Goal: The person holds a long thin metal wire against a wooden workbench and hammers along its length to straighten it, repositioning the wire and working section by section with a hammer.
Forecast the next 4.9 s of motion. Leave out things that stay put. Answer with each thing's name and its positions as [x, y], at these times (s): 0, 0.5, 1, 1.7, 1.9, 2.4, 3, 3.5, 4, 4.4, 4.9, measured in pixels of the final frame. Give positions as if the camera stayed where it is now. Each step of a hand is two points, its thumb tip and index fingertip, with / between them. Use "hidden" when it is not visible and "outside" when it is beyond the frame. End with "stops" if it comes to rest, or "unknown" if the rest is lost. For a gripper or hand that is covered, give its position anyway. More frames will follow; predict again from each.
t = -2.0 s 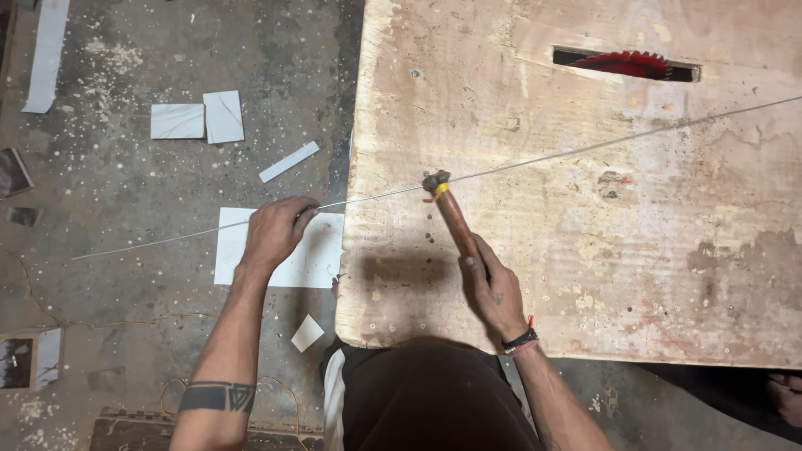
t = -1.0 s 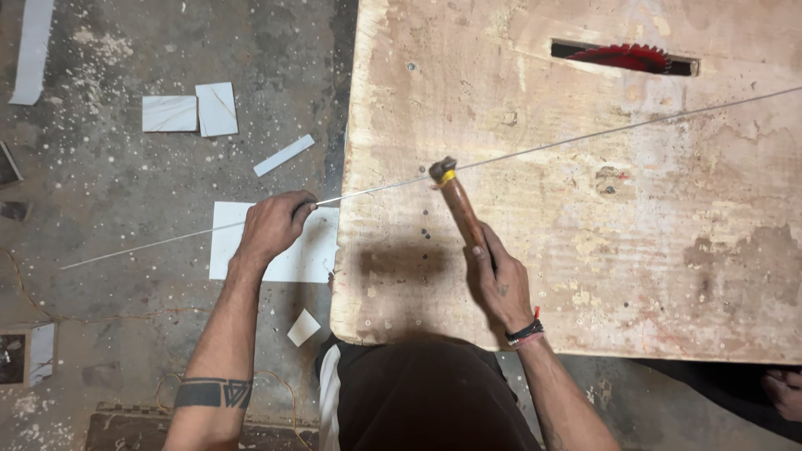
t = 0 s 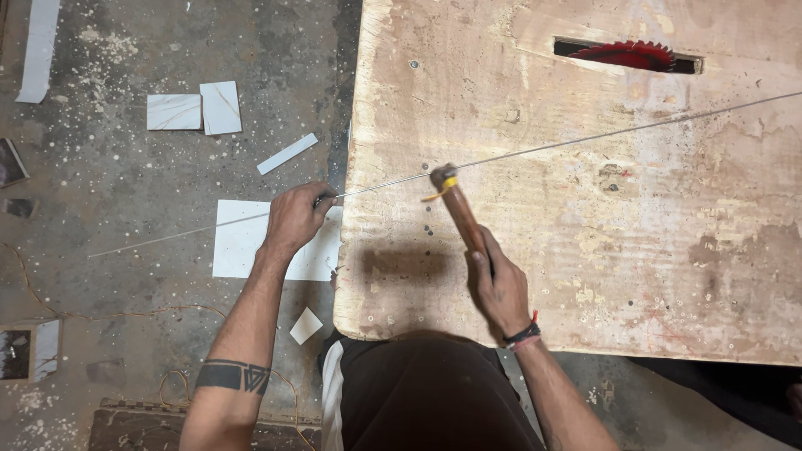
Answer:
wooden-handled hammer with yellow band: [462, 217] [464, 218] [475, 227] [465, 227] [463, 223] [462, 230] [478, 225] [521, 209] [530, 212] [551, 208] [557, 210]
long thin metal wire: [466, 165] [473, 175] [482, 176] [493, 176] [493, 176] [497, 175] [512, 172] [526, 168] [535, 167] [552, 164] [554, 163]
left hand: [333, 200]/[332, 194] [335, 209]/[334, 200] [316, 218]/[315, 213] [348, 212]/[348, 207] [349, 211]/[349, 205] [352, 213]/[351, 205] [362, 208]/[360, 201] [370, 203]/[367, 197] [375, 202]/[373, 196] [376, 202]/[373, 194] [362, 206]/[359, 202]
right hand: [479, 251]/[487, 226] [480, 249]/[484, 223] [484, 265]/[492, 240] [479, 265]/[487, 240] [476, 262]/[481, 232] [482, 265]/[481, 239] [497, 253]/[502, 225] [530, 245]/[535, 221] [544, 248]/[548, 226] [563, 241]/[568, 218] [560, 250]/[570, 227]

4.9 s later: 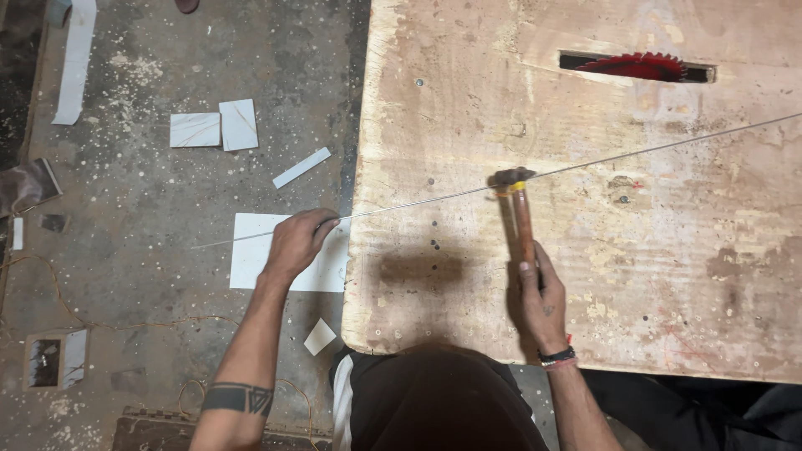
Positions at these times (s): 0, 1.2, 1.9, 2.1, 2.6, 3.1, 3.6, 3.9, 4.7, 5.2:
wooden-handled hammer with yellow band: [523, 225] [471, 235] [465, 233] [452, 234] [454, 239] [475, 237] [463, 240] [454, 241] [428, 246] [423, 254]
long thin metal wire: [516, 182] [521, 180] [524, 170] [521, 170] [521, 178] [520, 185] [515, 187] [513, 187] [505, 197] [500, 199]
left hand: [336, 223]/[335, 220] [333, 226]/[332, 222] [347, 219]/[348, 221] [347, 218]/[350, 215] [349, 223]/[347, 218] [346, 226]/[345, 221] [345, 228]/[341, 224] [343, 228]/[339, 225] [339, 223]/[339, 221] [324, 231]/[326, 224]
right hand: [524, 265]/[537, 242] [486, 267]/[490, 243] [478, 268]/[482, 240] [471, 269]/[473, 241] [473, 269]/[476, 240] [486, 272]/[490, 245] [476, 276]/[480, 250] [470, 277]/[473, 248] [447, 280]/[449, 254] [445, 286]/[446, 258]

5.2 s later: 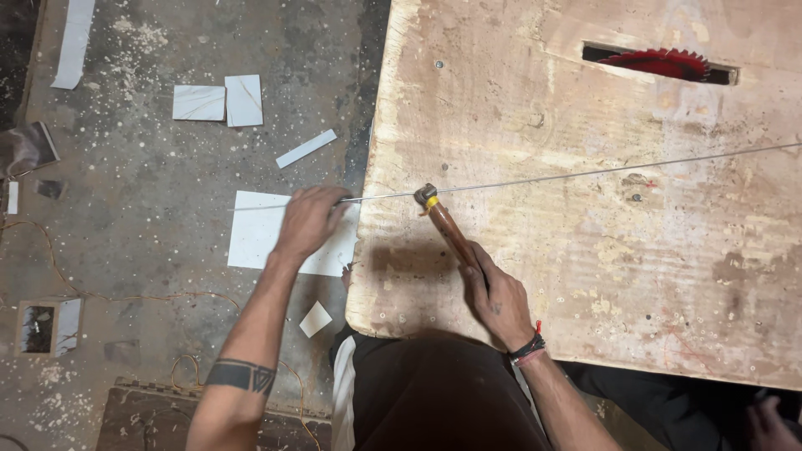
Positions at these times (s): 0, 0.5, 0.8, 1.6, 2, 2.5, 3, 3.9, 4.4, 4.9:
wooden-handled hammer with yellow band: [450, 233] [448, 228] [439, 225] [464, 229] [473, 222] [465, 225] [464, 221] [462, 231] [479, 221] [450, 227]
left hand: [346, 203]/[347, 196] [342, 199]/[343, 201] [344, 198]/[348, 197] [356, 198]/[356, 196] [358, 202]/[356, 199] [357, 198]/[357, 194] [354, 196]/[355, 197] [326, 200]/[324, 196] [355, 197]/[353, 195] [360, 200]/[357, 197]
right hand: [472, 268]/[473, 239] [458, 263]/[464, 232] [455, 259]/[457, 227] [481, 263]/[483, 238] [485, 263]/[491, 236] [481, 260]/[485, 232] [479, 256]/[483, 230] [475, 261]/[480, 237] [486, 258]/[496, 233] [469, 255]/[472, 225]

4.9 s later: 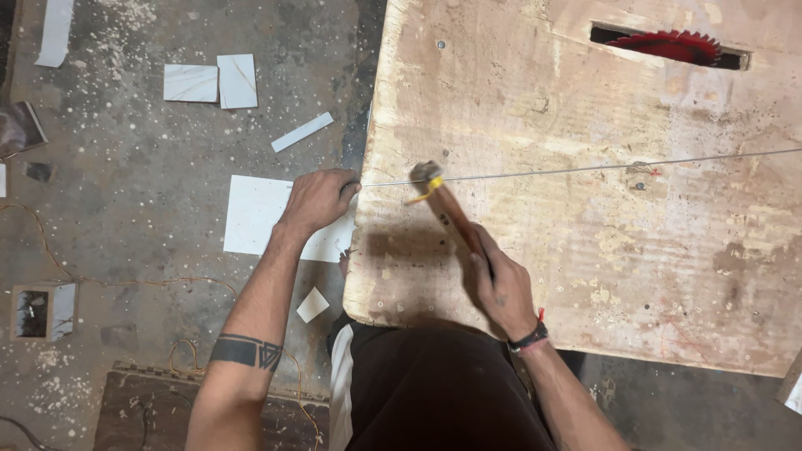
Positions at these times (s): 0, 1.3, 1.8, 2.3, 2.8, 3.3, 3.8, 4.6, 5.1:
wooden-handled hammer with yellow band: [456, 219] [478, 218] [501, 225] [508, 221] [514, 222] [483, 219] [441, 228] [411, 233] [493, 225]
long thin metal wire: [554, 172] [562, 173] [562, 169] [575, 171] [573, 170] [574, 169] [561, 175] [562, 176] [616, 167]
left hand: [358, 189]/[355, 185] [351, 192]/[348, 187] [330, 201]/[329, 196] [348, 196]/[347, 191] [350, 193]/[349, 188] [350, 193]/[348, 188] [346, 195]/[345, 190] [351, 197]/[350, 191] [375, 191]/[371, 185]
right hand: [476, 251]/[480, 218] [492, 251]/[496, 227] [507, 264]/[517, 239] [516, 262]/[526, 237] [522, 259]/[529, 231] [500, 258]/[503, 230] [467, 265]/[468, 233] [437, 267]/[437, 233] [508, 265]/[509, 236]

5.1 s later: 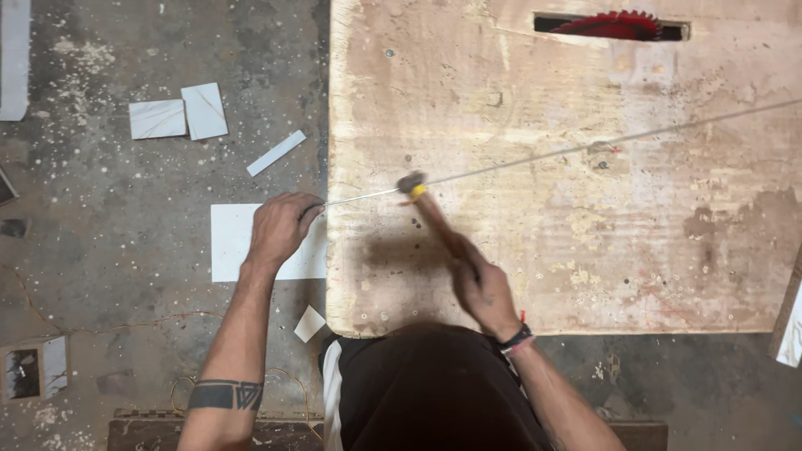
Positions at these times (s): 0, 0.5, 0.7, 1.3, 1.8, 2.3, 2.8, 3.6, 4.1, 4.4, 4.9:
wooden-handled hammer with yellow band: [439, 225] [521, 205] [537, 202] [575, 190] [537, 201] [442, 227] [441, 228] [404, 237] [512, 226] [527, 218] [518, 211]
long thin metal wire: [545, 155] [571, 144] [572, 142] [589, 137] [583, 143] [525, 166] [500, 177] [542, 167] [624, 152] [635, 148] [612, 149]
left hand: [321, 208]/[318, 203] [339, 201]/[335, 197] [341, 201]/[338, 196] [347, 199]/[343, 194] [348, 201]/[344, 197] [311, 217]/[314, 209] [293, 226]/[294, 220] [310, 218]/[306, 213] [348, 212]/[343, 210] [358, 214]/[353, 211] [353, 210]/[348, 205]
right hand: [457, 262]/[456, 234] [537, 240]/[545, 218] [548, 234]/[558, 211] [576, 221]/[588, 201] [551, 236]/[556, 214] [461, 261]/[462, 232] [451, 272]/[458, 243] [425, 274]/[424, 240] [537, 269]/[539, 239] [557, 262]/[558, 235] [544, 254]/[546, 225]

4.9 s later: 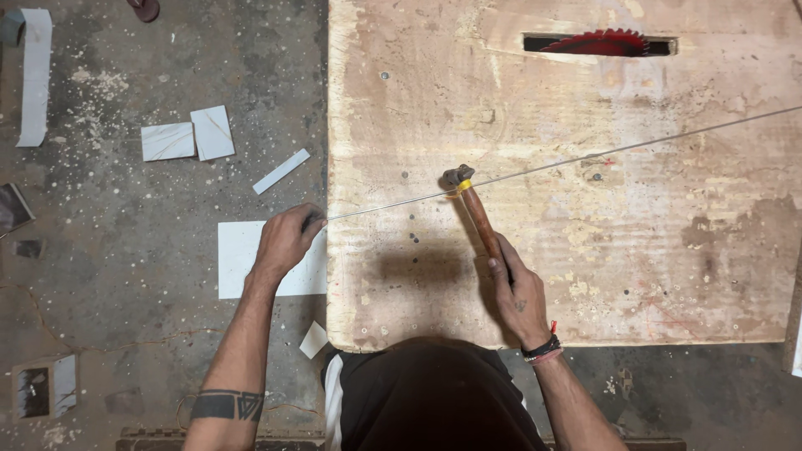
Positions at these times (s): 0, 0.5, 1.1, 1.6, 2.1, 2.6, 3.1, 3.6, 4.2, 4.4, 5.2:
wooden-handled hammer with yellow band: [480, 220] [446, 231] [435, 243] [460, 245] [555, 235] [633, 301] [633, 301] [633, 301] [633, 301] [633, 301] [657, 217]
long thin metal wire: [554, 164] [538, 167] [539, 171] [564, 169] [649, 206] outside outside outside hidden hidden hidden
left hand: [324, 223]/[320, 218] [319, 221]/[314, 216] [319, 226]/[314, 222] [319, 230]/[314, 222] [459, 296]/[466, 278] outside/[653, 441] outside outside outside outside [637, 88]/[645, 82]
right hand: [494, 260]/[499, 234] [465, 267]/[467, 241] [453, 281]/[456, 252] [470, 284]/[477, 254] [576, 239]/[568, 220] outside outside outside outside outside [663, 165]/[659, 154]

